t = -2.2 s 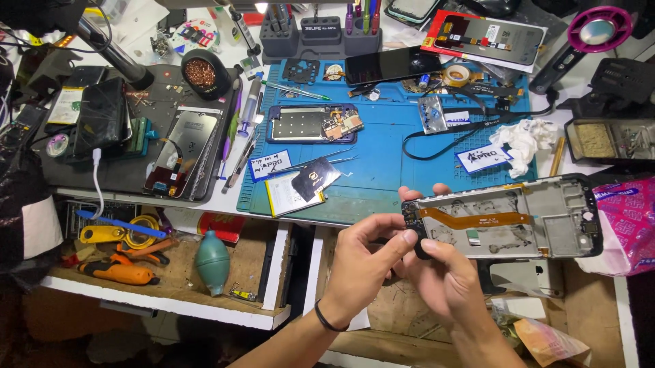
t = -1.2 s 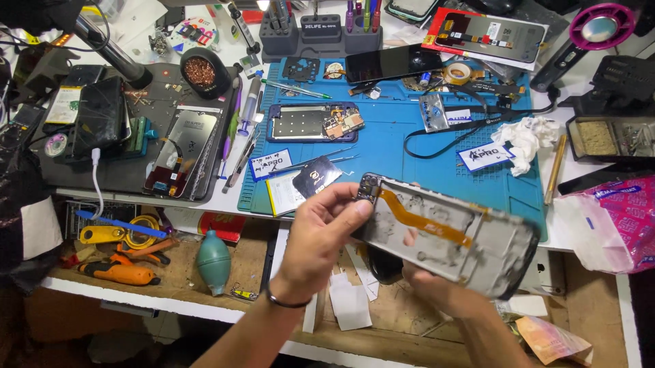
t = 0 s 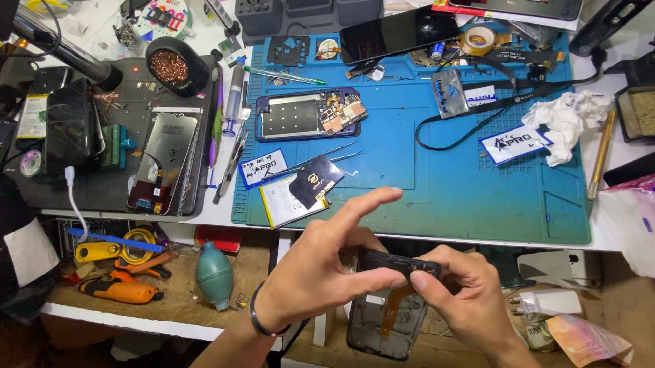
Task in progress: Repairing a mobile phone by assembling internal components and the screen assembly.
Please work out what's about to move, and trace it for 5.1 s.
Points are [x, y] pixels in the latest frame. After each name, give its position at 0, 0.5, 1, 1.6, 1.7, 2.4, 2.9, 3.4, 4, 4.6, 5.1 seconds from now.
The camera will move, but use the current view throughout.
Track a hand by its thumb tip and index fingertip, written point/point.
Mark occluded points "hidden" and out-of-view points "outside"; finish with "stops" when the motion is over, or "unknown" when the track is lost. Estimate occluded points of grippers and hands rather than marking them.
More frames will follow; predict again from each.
phone frame with orange flex cable: [389, 309] [401, 305] [419, 310] [418, 315] [416, 313] [423, 318] [411, 311] [418, 317] [413, 325] stops
small black speaker module: [383, 263] [407, 267] [423, 256] [416, 255] [413, 250] [417, 248] [407, 243] [404, 245] [395, 255] stops
left hand: [399, 282]/[398, 194] [408, 282]/[399, 264] [412, 282]/[418, 252] [400, 263]/[405, 254] [395, 256]/[400, 251] [399, 263]/[412, 247] [388, 246]/[395, 241] [405, 253]/[409, 240] [406, 273]/[408, 255] [408, 271]/[408, 257] [398, 271]/[405, 244]
right hand: [416, 275]/[412, 280] [440, 289]/[430, 277] [450, 262]/[453, 268] [439, 262]/[443, 265] [433, 260]/[440, 264] [437, 254]/[446, 265] [426, 252]/[432, 261] [418, 256]/[430, 262] [409, 266]/[424, 273] [410, 268]/[422, 274] [417, 260]/[409, 269]

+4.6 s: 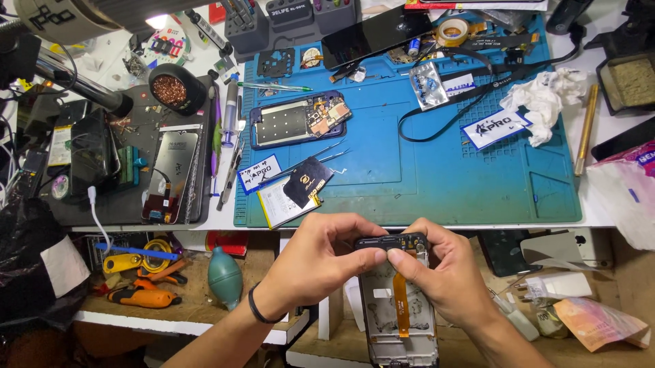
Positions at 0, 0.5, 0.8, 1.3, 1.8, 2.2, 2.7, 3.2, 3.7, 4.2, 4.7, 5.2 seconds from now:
small black speaker module: [378, 243] [370, 242] [372, 242] [371, 245] [375, 242] [373, 229] [360, 209] [372, 241] [376, 241] [378, 244] [376, 245] [380, 240]
left hand: [384, 254]/[387, 242] [375, 255]/[384, 230] [383, 253]/[388, 241] [381, 258]/[385, 243] [362, 259]/[358, 230] [354, 238]/[358, 232] [339, 211]/[350, 229] [354, 253]/[350, 242] [359, 255]/[357, 241] [361, 257]/[361, 249] [369, 264]/[361, 249] [384, 252]/[383, 236]
right hand: [392, 253]/[404, 259] [397, 245]/[392, 254] [395, 245]/[387, 252] [392, 249]/[380, 253] [402, 242]/[400, 256] [402, 240]/[404, 254] [404, 239]/[404, 252] [403, 240]/[401, 252] [403, 241]/[402, 257] stops

